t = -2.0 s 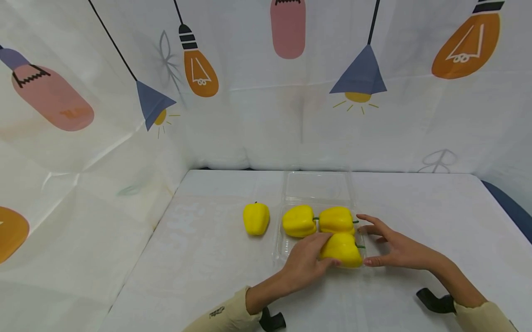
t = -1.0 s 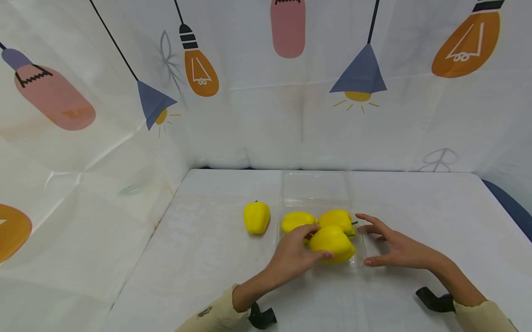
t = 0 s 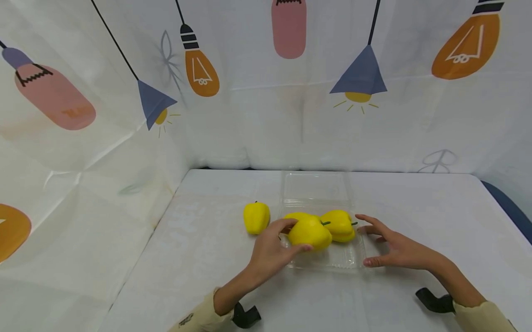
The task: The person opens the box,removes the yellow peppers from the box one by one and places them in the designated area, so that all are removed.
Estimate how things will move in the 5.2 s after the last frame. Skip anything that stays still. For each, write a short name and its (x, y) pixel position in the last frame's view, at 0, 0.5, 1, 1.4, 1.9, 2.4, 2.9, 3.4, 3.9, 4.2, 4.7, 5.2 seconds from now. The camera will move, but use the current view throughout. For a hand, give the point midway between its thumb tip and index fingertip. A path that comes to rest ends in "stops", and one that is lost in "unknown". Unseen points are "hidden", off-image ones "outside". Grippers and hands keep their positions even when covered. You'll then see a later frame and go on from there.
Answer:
yellow bell pepper: (310, 233) (289, 223) (272, 217) (262, 214) (252, 210) (242, 208) (233, 205) (229, 208) (229, 212) (230, 215) stops
left hand: (306, 237) (287, 228) (269, 223) (258, 219) (247, 214) (235, 210) (226, 209) (222, 210) (223, 215) stops

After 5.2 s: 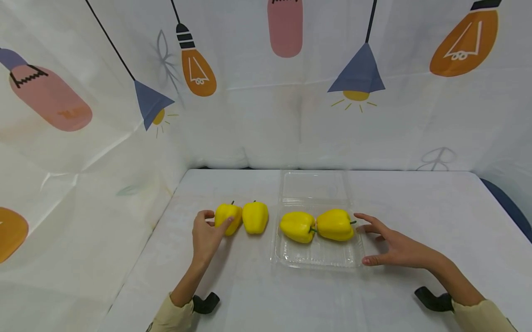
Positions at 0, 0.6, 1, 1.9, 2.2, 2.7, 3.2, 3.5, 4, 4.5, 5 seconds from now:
left hand: (221, 217) (223, 213) (233, 211) (257, 214) (262, 214) (276, 216) (288, 221) (293, 223) (299, 227) (304, 228) (306, 228)

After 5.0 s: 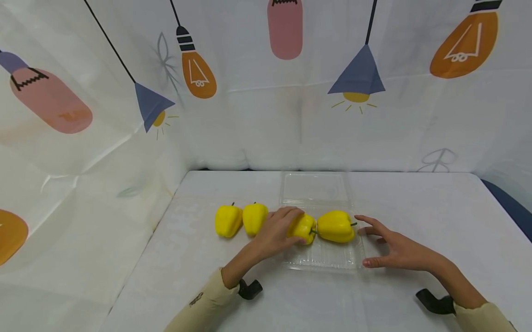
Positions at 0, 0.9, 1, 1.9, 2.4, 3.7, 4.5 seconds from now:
yellow bell pepper: (302, 229) (303, 229) (302, 229) (300, 226) (296, 221) (284, 221) (275, 226)
left hand: (306, 229) (308, 231) (309, 232) (308, 228) (304, 221) (290, 217) (279, 221)

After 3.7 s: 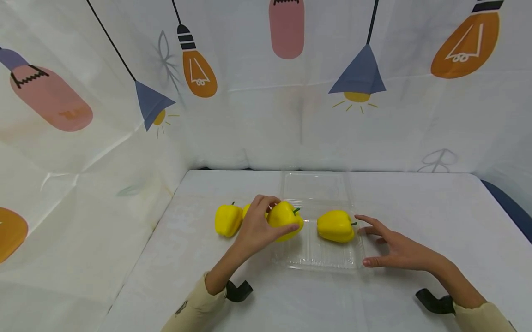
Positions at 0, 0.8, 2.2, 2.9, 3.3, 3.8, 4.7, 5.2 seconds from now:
yellow bell pepper: (285, 220) (273, 225) (248, 241) (246, 251) (248, 254) stops
left hand: (290, 217) (279, 220) (254, 236) (249, 243) (249, 245) (250, 243) (248, 241) (249, 235)

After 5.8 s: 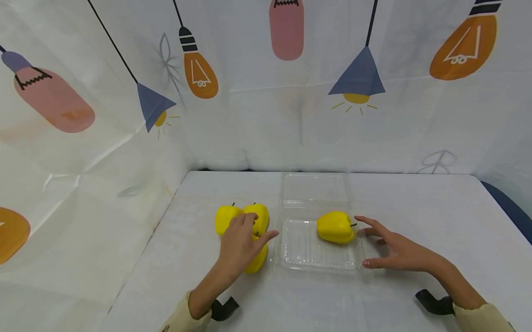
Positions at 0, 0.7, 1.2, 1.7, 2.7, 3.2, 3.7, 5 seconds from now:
left hand: (268, 229) (290, 223) (303, 221) (313, 221) (332, 224) (341, 227) (344, 228) (344, 236)

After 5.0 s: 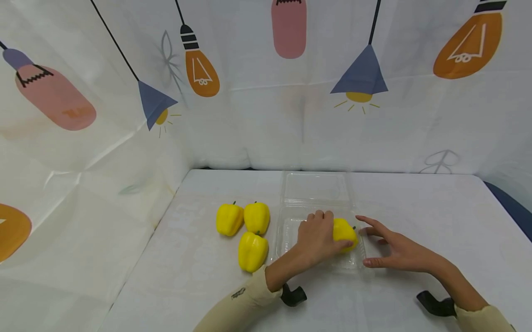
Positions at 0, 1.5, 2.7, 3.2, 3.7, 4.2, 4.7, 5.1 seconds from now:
yellow bell pepper: (342, 235) (320, 225) (284, 222) (273, 223) (256, 220) (238, 223) (225, 230) (221, 236)
left hand: (345, 236) (322, 226) (285, 222) (274, 222) (255, 221) (238, 222) (223, 229) (218, 234)

